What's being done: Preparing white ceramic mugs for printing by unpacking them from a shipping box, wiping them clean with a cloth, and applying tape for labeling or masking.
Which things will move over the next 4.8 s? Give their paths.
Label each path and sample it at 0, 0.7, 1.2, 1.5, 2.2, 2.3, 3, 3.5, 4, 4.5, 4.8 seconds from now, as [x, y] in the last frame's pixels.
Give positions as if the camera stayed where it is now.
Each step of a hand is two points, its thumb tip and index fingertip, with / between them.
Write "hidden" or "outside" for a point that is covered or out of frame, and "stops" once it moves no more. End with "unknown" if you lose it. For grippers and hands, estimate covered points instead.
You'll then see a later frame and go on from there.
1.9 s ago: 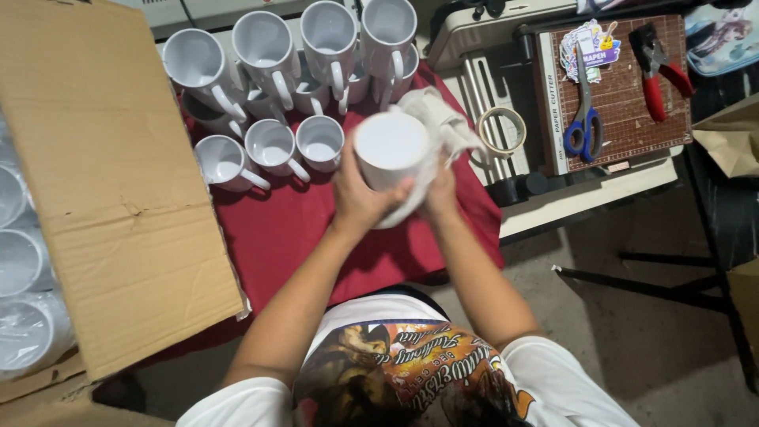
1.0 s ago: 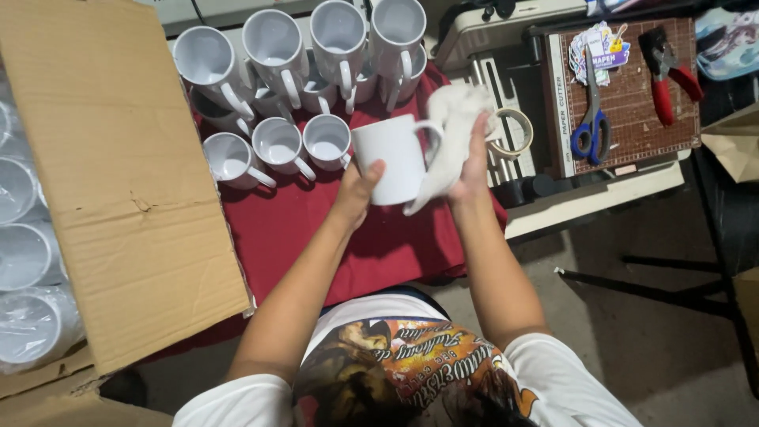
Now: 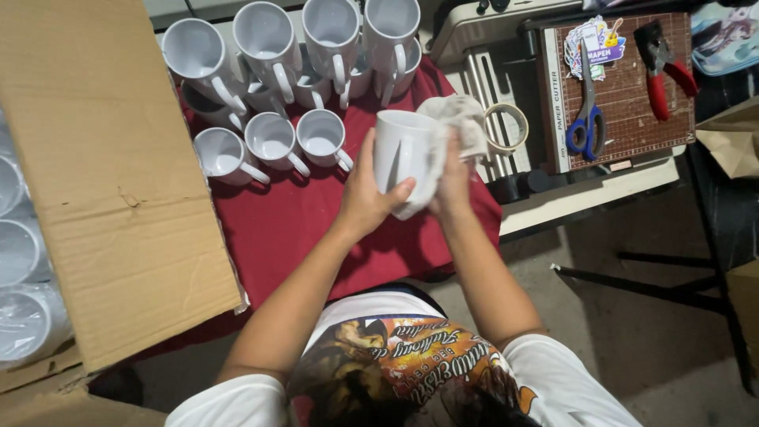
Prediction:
white ceramic mug: [406, 152] [379, 187] [402, 157] [402, 152] [336, 140] [346, 144] [387, 166] [390, 173] [396, 182] [399, 189] [399, 178]
white wiping cloth: [453, 130] [428, 144] [426, 210] [446, 140] [517, 105] [497, 111] [395, 218] [443, 147] [491, 139] [459, 154] [432, 129]
left hand: [415, 182]/[367, 129] [363, 135]/[362, 143] [347, 119]/[358, 126] [361, 136]/[360, 114] [284, 130]/[327, 111] [286, 129]/[332, 111] [349, 144]/[381, 121] [367, 148]/[370, 129] [318, 142]/[354, 153] [322, 145]/[339, 171] [331, 133]/[338, 166]
right hand: [455, 132]/[424, 130] [421, 166]/[418, 141] [430, 122]/[395, 125] [446, 120]/[427, 117] [492, 143]/[507, 125] [483, 155]/[494, 133] [427, 177]/[387, 158] [415, 163]/[418, 153] [541, 126]/[506, 109] [479, 156]/[457, 144] [454, 142]/[418, 132]

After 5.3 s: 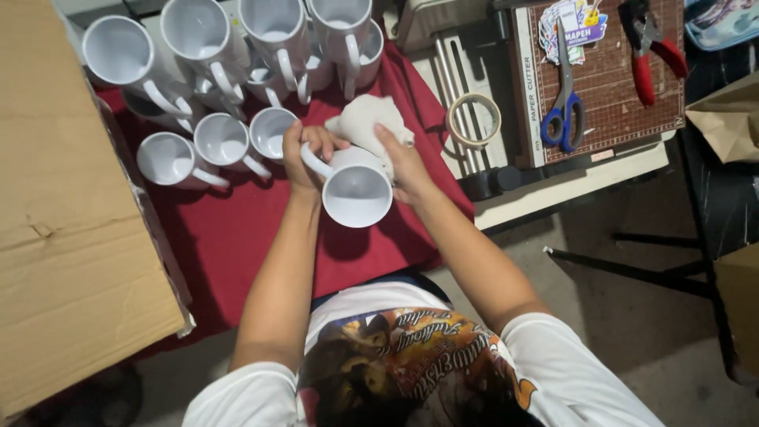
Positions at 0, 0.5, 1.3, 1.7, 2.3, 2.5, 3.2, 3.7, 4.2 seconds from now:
white ceramic mug: [357, 189] [346, 151] [380, 153] [356, 128] [379, 140] [381, 147] [378, 131] [372, 117] [334, 123]
white wiping cloth: [370, 122] [389, 174] [394, 107] [425, 120] [429, 135] [432, 135] [380, 186] [416, 134] [440, 120]
left hand: [295, 118]/[309, 151] [285, 106]/[303, 142] [378, 171]/[364, 169] [344, 139]/[341, 148] [357, 141]/[338, 126] [359, 130]/[346, 113] [354, 135]/[341, 100] [373, 143]/[329, 110] [351, 139]/[273, 103]
right hand: [380, 125]/[362, 126] [397, 128]/[370, 130] [412, 122]/[389, 123] [434, 136]/[418, 127] [374, 175]/[373, 157] [365, 196]/[364, 165] [377, 171]/[368, 150] [380, 158]/[379, 152] [446, 140]/[429, 130]

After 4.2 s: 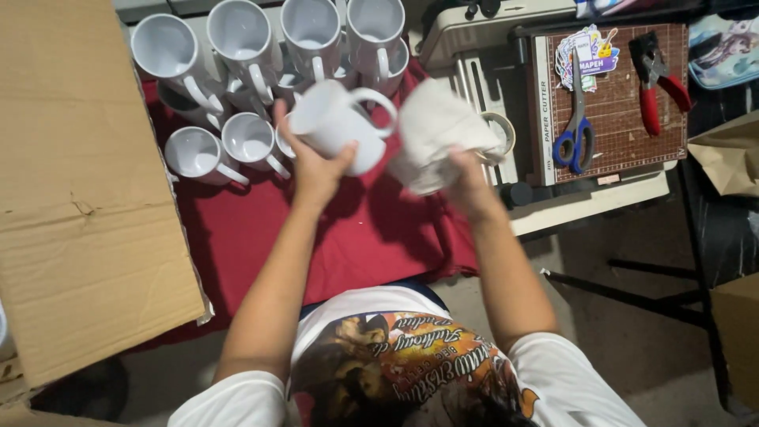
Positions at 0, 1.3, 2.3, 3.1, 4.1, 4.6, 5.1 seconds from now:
white ceramic mug: [336, 127] [388, 175] [362, 137] [366, 136] [371, 130] stops
white wiping cloth: [439, 130] [417, 126] [412, 164] [416, 165] [445, 204] stops
roll of masking tape: [497, 135] [497, 135] [497, 135] [497, 135] [442, 126] [427, 151] [437, 170]
left hand: [352, 144]/[278, 105] [384, 206]/[360, 115] [346, 135]/[347, 122] [337, 145]/[365, 137] [396, 170]/[402, 136] [411, 195]/[412, 162] [420, 170]/[421, 149]
right hand: [444, 150]/[427, 140] [421, 159]/[408, 142] [414, 153]/[409, 175] [386, 174]/[393, 164] [417, 165]/[414, 149] [434, 145]/[434, 142] [427, 154]/[428, 150]

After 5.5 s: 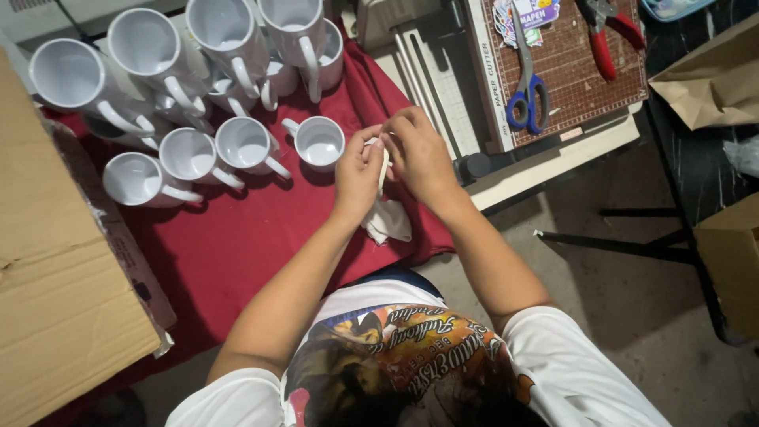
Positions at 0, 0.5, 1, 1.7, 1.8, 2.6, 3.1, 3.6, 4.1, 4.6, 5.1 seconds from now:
roll of masking tape: [378, 164] [348, 153] [333, 151] [340, 156] [343, 155] [348, 156] [351, 157] [355, 157] [354, 152] [353, 154] [343, 130]
blue-handled scissors: [527, 76] [527, 68] [563, 59] [409, 128] [408, 128] [410, 129] [411, 127] [411, 129] [414, 131] [418, 132] [395, 83]
left hand: [381, 142]/[386, 131] [353, 135]/[358, 129] [320, 130]/[327, 116] [329, 142]/[335, 122] [333, 144]/[339, 123] [339, 143]/[345, 123] [339, 143]/[345, 123] [345, 145]/[351, 124] [347, 147]/[352, 127] [350, 152]/[355, 127] [333, 133]/[328, 100]
right hand: [386, 137]/[390, 130] [522, 97]/[538, 87] [554, 100]/[573, 75] [458, 161]/[449, 120] [455, 159]/[446, 120] [457, 157]/[445, 120] [457, 157]/[447, 116] [454, 159]/[445, 117] [457, 164]/[451, 123] [467, 156]/[449, 123] [380, 111]/[384, 87]

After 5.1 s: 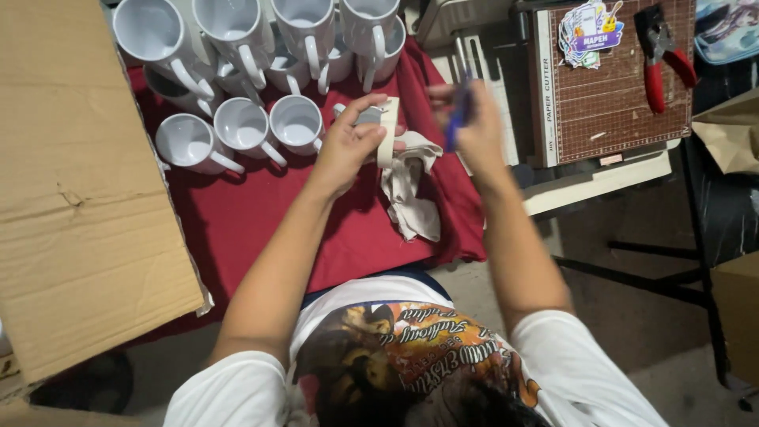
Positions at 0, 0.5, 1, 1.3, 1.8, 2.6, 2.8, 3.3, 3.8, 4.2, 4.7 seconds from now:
roll of masking tape: [387, 132] [374, 136] [350, 131] [348, 130] [363, 139] [375, 143] [375, 145] [373, 150] [362, 138] [373, 146] [375, 150]
blue-handled scissors: [463, 95] [410, 76] [393, 82] [389, 82] [457, 82] [395, 103] [396, 98] [396, 92] [446, 137] [447, 131] [441, 130]
left hand: [381, 132]/[381, 100] [377, 134]/[374, 95] [352, 137]/[340, 102] [351, 134]/[341, 101] [365, 136]/[364, 126] [373, 144]/[370, 116] [373, 142]/[373, 123] [374, 139]/[375, 123] [350, 120]/[357, 113] [367, 129]/[372, 112] [371, 134]/[376, 115]
right hand: [432, 119]/[440, 97] [382, 96]/[397, 88] [398, 113]/[405, 94] [401, 117]/[403, 97] [426, 110]/[439, 99] [380, 141]/[392, 123] [378, 138]/[392, 123] [380, 131]/[394, 115] [470, 176]/[477, 142] [472, 171]/[476, 131] [478, 159]/[465, 122]

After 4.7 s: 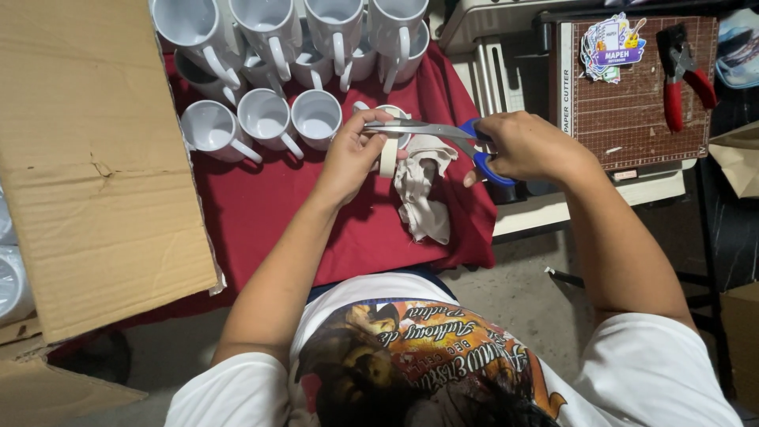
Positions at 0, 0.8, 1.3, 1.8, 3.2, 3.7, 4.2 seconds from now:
roll of masking tape: [388, 152] [386, 152] [340, 101] [332, 105] [332, 128] [408, 135] [506, 160]
blue-handled scissors: [454, 134] [462, 134] [464, 125] [467, 105] [415, 94] [497, 106] [578, 131]
left hand: [384, 135]/[391, 117] [381, 140]/[386, 119] [378, 124]/[378, 118] [362, 119]/[365, 118] [358, 137]/[349, 116] [414, 153]/[408, 107] [483, 160]/[488, 130]
right hand: [489, 164]/[478, 127] [482, 190]/[491, 133] [488, 166]/[499, 116] [489, 141]/[499, 103] [401, 113]/[418, 107] [456, 135]/[472, 118] [542, 146]/[555, 141]

